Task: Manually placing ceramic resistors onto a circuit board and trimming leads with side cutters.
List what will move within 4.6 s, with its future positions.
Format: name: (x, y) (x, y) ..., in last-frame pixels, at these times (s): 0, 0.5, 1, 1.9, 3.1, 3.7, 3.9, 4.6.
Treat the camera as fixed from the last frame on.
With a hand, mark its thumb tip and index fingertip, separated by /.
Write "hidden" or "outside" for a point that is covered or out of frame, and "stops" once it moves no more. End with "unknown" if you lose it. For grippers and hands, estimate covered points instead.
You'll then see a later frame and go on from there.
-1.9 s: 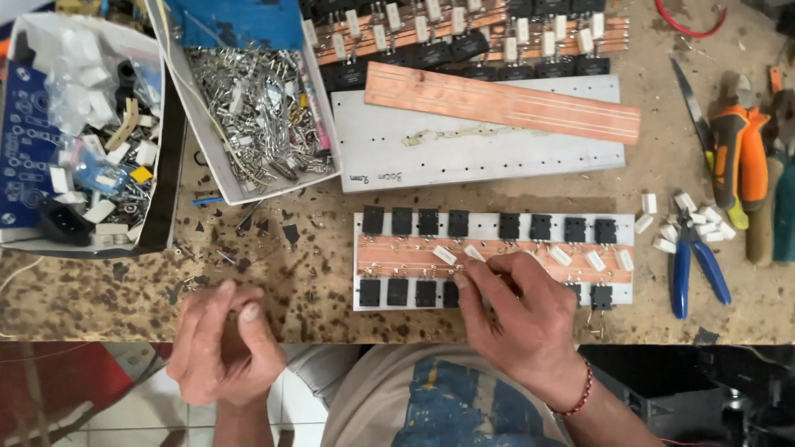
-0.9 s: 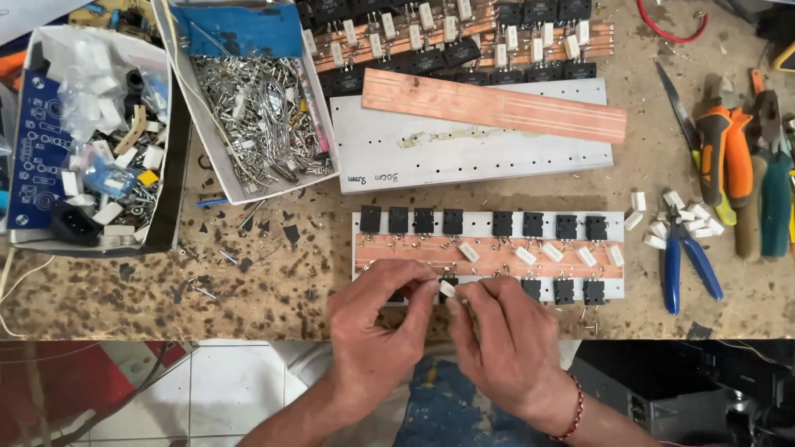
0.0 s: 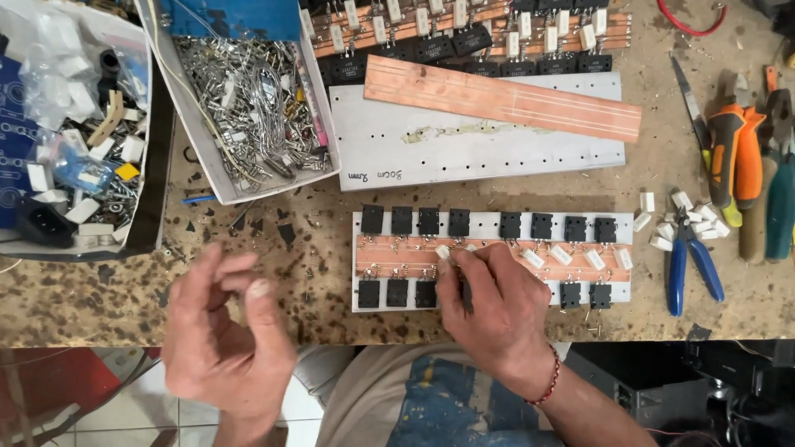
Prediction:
white ceramic resistor: (443, 253) (445, 249) (447, 249) (456, 253) (471, 257) (470, 259) (469, 261) (507, 325)
left hand: (255, 282)/(213, 251) (263, 274)/(225, 245) (286, 273)/(256, 242) (423, 268)/(435, 254) (454, 261)/(470, 250) (466, 266)/(469, 248) (458, 261)/(468, 251) (500, 337)/(504, 307)
right hand: (442, 256)/(456, 258) (446, 255)/(457, 255) (446, 253)/(457, 257) (535, 305)/(539, 303) (556, 325)/(555, 323) (554, 325)/(554, 322) (553, 324)/(555, 322) (499, 337)/(503, 312)

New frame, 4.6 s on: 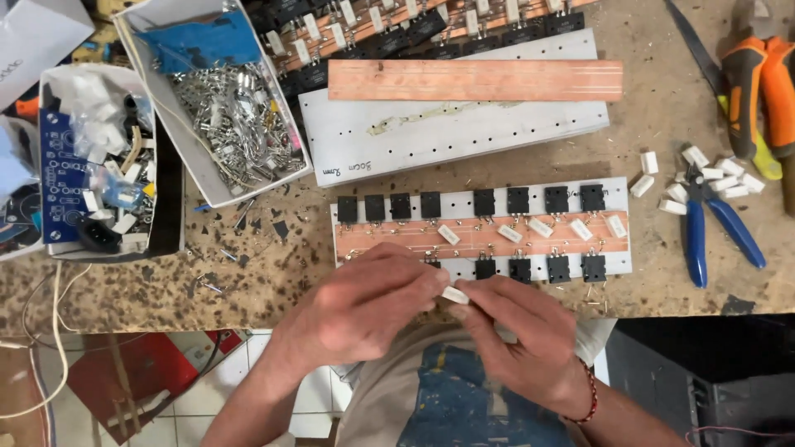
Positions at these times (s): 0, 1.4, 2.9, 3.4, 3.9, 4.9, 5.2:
white ceramic resistor: (455, 294) (422, 247) (424, 240) (424, 240) (424, 240) (404, 228) (406, 226)
left hand: (445, 305)/(442, 275) (382, 246)/(386, 224) (419, 229)/(427, 196) (425, 235)/(424, 199) (414, 225)/(424, 199) (219, 270)/(170, 254) (220, 265)/(170, 248)
right hand: (457, 309)/(459, 284) (427, 250)/(427, 240) (519, 282)/(525, 276) (570, 272)/(578, 272) (579, 289)/(583, 288) (400, 227)/(407, 229) (400, 227)/(408, 227)

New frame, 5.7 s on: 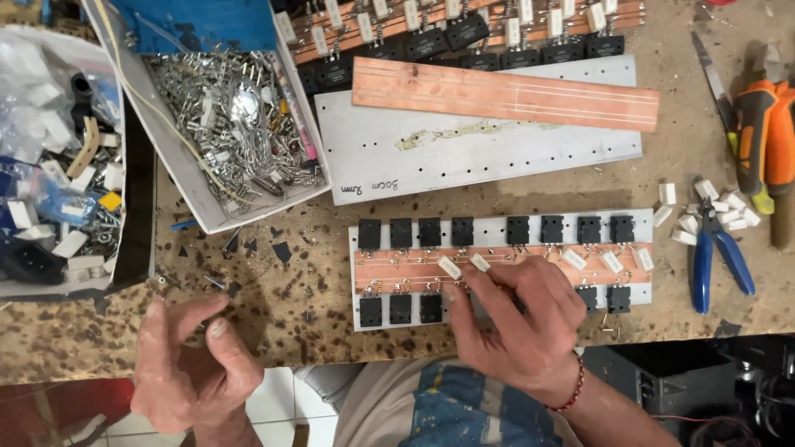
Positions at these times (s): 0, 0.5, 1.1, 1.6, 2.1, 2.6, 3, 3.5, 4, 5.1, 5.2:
white ceramic resistor: (450, 267) (454, 263) (457, 263) (461, 266) (461, 266) (470, 275) (479, 273) (472, 270) (465, 269) (443, 252) (446, 250)
left hand: (207, 316)/(156, 307) (210, 316)/(164, 302) (215, 319)/(166, 298) (217, 317)/(172, 301) (444, 304)/(460, 282) (455, 272)/(488, 254) (464, 278)/(485, 255) (454, 267)/(486, 249) (452, 273)/(469, 252) (395, 259)/(426, 226) (406, 259)/(435, 229)
right hand: (447, 287)/(462, 272) (454, 263)/(464, 271) (455, 265)/(471, 269) (574, 292)/(571, 293) (626, 328)/(625, 324) (615, 323)/(609, 317) (618, 323)/(607, 317) (610, 321)/(604, 317) (612, 328)/(601, 323) (444, 257)/(451, 265) (450, 253)/(457, 262)

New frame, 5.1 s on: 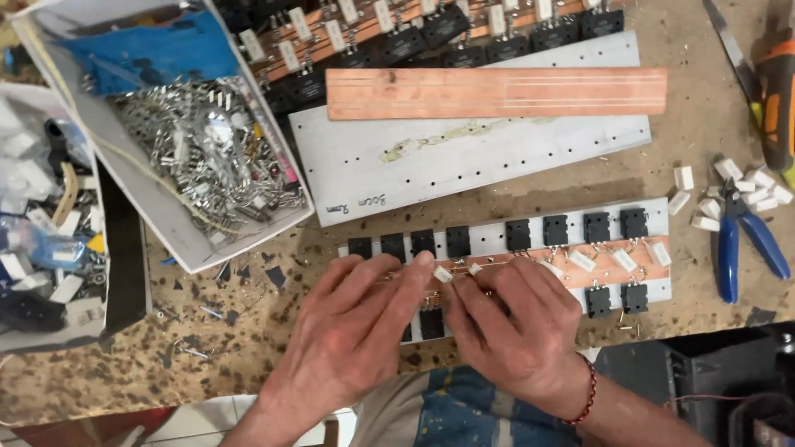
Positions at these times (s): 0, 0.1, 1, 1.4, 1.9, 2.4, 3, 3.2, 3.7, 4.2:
white ceramic resistor: (443, 274) (447, 272) (457, 276) (456, 276) (454, 276) (454, 279) (452, 277) (453, 277) (460, 278) (464, 280)
left hand: (393, 287)/(420, 256) (404, 287)/(431, 256) (449, 259)/(450, 250) (450, 257)/(446, 258) (446, 263)/(429, 271) (444, 262)/(444, 267) (382, 261)/(432, 239) (376, 299)/(430, 264) (397, 289)/(455, 257) (403, 282)/(444, 257)
right hand: (445, 280)/(454, 288) (451, 277)/(459, 285) (464, 282)/(477, 292) (463, 284)/(475, 290) (459, 288)/(472, 293) (463, 286)/(477, 306) (457, 291)/(468, 293) (457, 288)/(468, 288) (459, 290)/(470, 287) (598, 297)/(597, 298)

